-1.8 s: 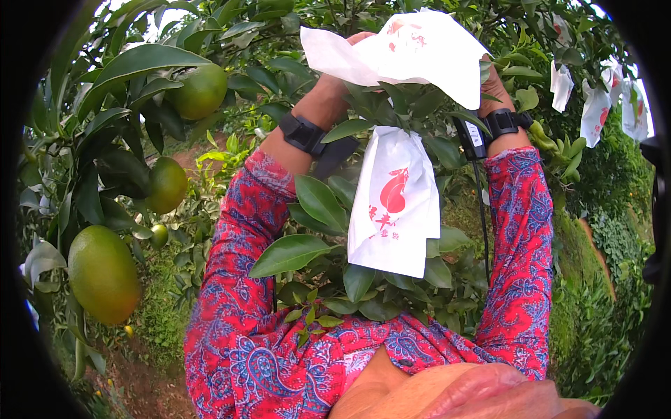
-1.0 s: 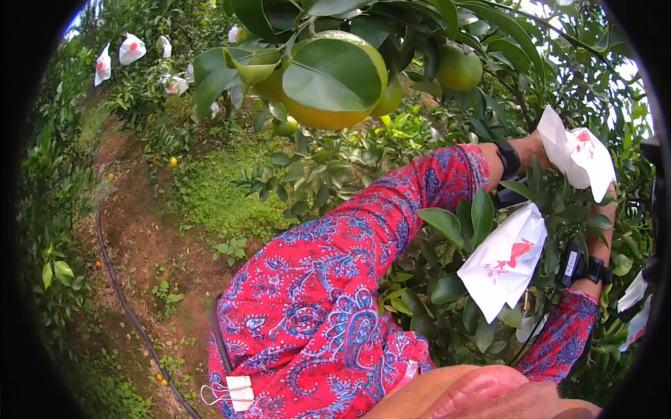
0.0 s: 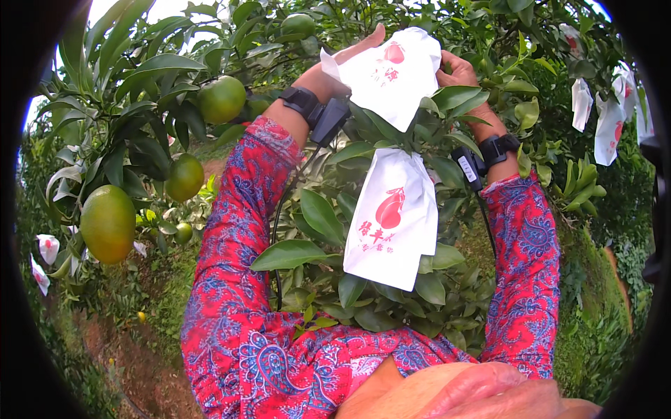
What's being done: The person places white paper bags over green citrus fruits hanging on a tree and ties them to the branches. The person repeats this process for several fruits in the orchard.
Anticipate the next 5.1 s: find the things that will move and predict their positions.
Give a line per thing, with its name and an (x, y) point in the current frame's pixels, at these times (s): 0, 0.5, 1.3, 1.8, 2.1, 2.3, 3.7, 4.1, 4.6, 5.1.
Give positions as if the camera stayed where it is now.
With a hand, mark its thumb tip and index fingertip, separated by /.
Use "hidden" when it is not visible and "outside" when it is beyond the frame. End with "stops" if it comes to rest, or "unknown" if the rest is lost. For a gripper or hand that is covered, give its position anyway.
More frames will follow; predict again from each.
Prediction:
white paper bag with red print: (390, 73) (383, 87) (395, 97) (382, 98) (386, 98) (386, 98) (384, 95) (380, 100) (373, 92) (378, 91)
left hand: (379, 31)/(406, 55) (392, 70)/(407, 73) (393, 82)/(404, 69) (381, 87)/(392, 78) (387, 68)/(405, 71) (401, 73)/(414, 65) (390, 60)/(404, 61) (379, 62)/(393, 71) (367, 75)/(376, 60) (381, 76)/(388, 62)
right hand: (425, 65)/(422, 61) (429, 58)/(419, 56) (424, 69)/(418, 66) (428, 74)/(418, 64) (426, 80)/(414, 68) (428, 79)/(417, 65) (427, 61)/(415, 58) (418, 62)/(413, 56) (418, 62)/(417, 63) (429, 59)/(421, 63)

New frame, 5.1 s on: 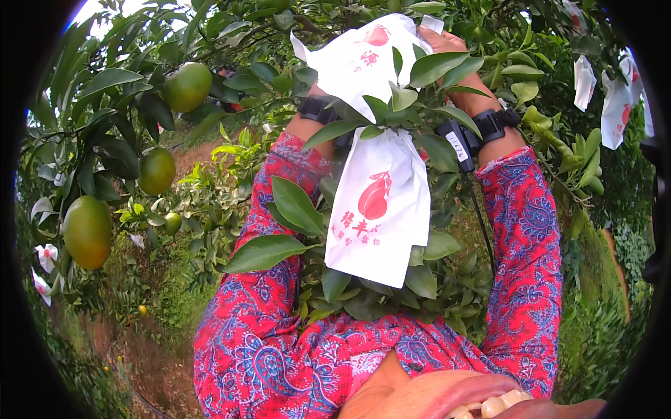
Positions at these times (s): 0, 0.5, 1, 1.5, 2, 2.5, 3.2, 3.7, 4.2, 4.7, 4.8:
white paper bag with red print: (367, 61) (386, 59) (376, 53) (386, 59) (377, 54) (392, 77) (380, 75) (381, 79) (374, 82) (403, 76) (410, 76)
left hand: (368, 44)/(376, 29) (375, 49)/(383, 35) (364, 52)/(378, 41) (395, 182)/(417, 166) outside/(433, 6) (414, 58)/(413, 46) (389, 60)/(409, 41) (399, 42)/(406, 60) (383, 48)/(391, 57) (416, 35)/(427, 53) (421, 36)/(430, 54)
right hand: (422, 26)/(414, 31) (424, 35)/(423, 43) (433, 31)/(424, 35) (427, 31)/(421, 31) (424, 26)/(419, 31) (432, 26)/(420, 30) (437, 28)/(417, 36) (434, 55)/(431, 59) (418, 53)/(412, 71) (446, 82)/(445, 85) (455, 88)/(446, 84)

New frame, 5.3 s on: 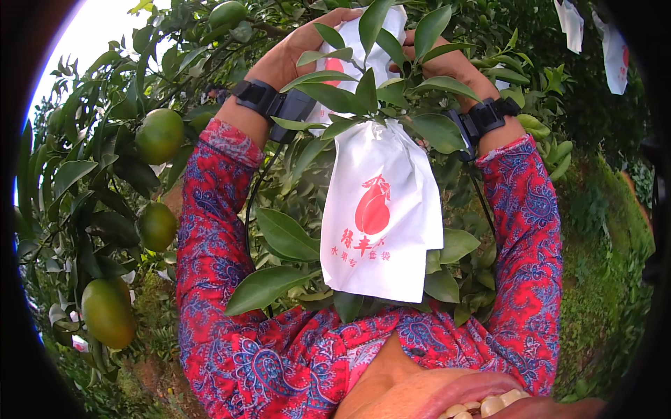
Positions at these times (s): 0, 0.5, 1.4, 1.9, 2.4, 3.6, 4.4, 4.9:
white paper bag with red print: (359, 60) (354, 58) (374, 46) (396, 62) (401, 59) (409, 50) (399, 41) (395, 30)
left hand: (363, 12)/(380, 33) (339, 26)/(362, 36) (341, 23)/(341, 25) (366, 42)/(367, 43) (350, 34)/(354, 33) (377, 37)/(373, 46) (386, 30)/(394, 13) (385, 20)/(378, 14)
right hand: (391, 56)/(383, 53) (392, 41)/(388, 42) (407, 26)/(403, 29) (420, 26)/(411, 20) (425, 24)/(408, 28) (428, 26)/(412, 28) (419, 23)/(417, 18) (417, 35)/(413, 17)

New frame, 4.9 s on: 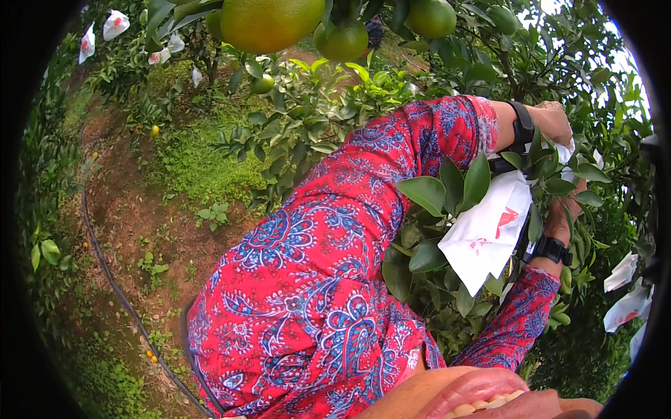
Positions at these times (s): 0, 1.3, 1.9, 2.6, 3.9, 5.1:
white paper bag with red print: (556, 155) (551, 147) (546, 147) (536, 151) (534, 147) (523, 140)
left hand: (558, 144)/(558, 135) (562, 146)/(544, 137) (555, 145)/(541, 133) (538, 147)/(535, 134) (535, 147)/(527, 131) (538, 140)/(532, 132)
right hand: (562, 174)/(572, 164) (562, 152)/(561, 148) (551, 159)/(555, 160) (537, 165)/(549, 149) (570, 166)/(564, 158) (546, 144)/(550, 142)

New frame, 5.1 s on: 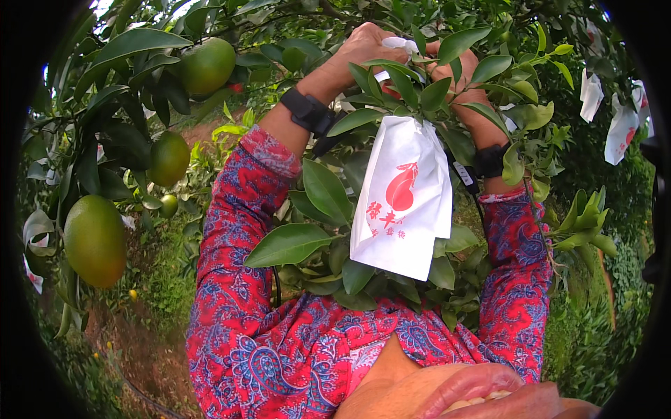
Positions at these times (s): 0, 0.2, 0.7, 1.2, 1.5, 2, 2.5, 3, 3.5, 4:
white paper bag with red print: (392, 73) (390, 74) (374, 80) (384, 70) (388, 79) (381, 91) (392, 93) (397, 89) (405, 85) (403, 80)
left hand: (405, 61)/(396, 58) (404, 59)/(394, 56) (401, 60)/(396, 57) (399, 50)/(394, 55) (400, 53)/(401, 61) (392, 62)/(400, 65) (408, 77)/(413, 69) (411, 75)/(418, 72) (410, 61)/(417, 60) (415, 60)/(419, 58)
right hand: (416, 57)/(419, 51) (412, 59)/(418, 54) (405, 60)/(414, 56) (403, 64)/(415, 59) (407, 64)/(418, 54) (405, 70)/(416, 60) (408, 60)/(411, 59) (410, 76)/(416, 69) (425, 69)/(426, 65) (423, 60)/(419, 57)

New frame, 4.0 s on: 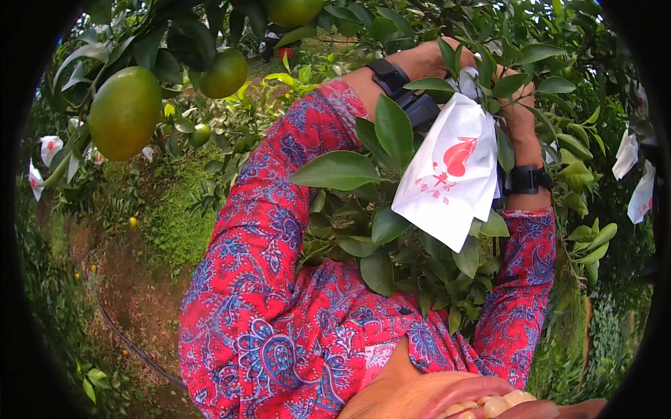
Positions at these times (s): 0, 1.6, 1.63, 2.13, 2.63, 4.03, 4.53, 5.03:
white paper bag with red print: (467, 84) (459, 92) (460, 94) (457, 89) (464, 78) (478, 74) (473, 84) (478, 86)
left hand: (482, 69)/(486, 68) (475, 60)/(489, 71) (471, 58)/(488, 69) (471, 51)/(488, 57) (490, 62)/(497, 66) (503, 64)/(499, 68) (494, 75)/(494, 63) (497, 66)/(491, 69)
right hand: (490, 71)/(486, 67) (493, 78)/(497, 69) (493, 78)/(496, 69) (495, 96)/(490, 69) (503, 95)/(501, 67) (511, 55)/(514, 56) (495, 38)/(497, 43) (494, 44)/(492, 46)

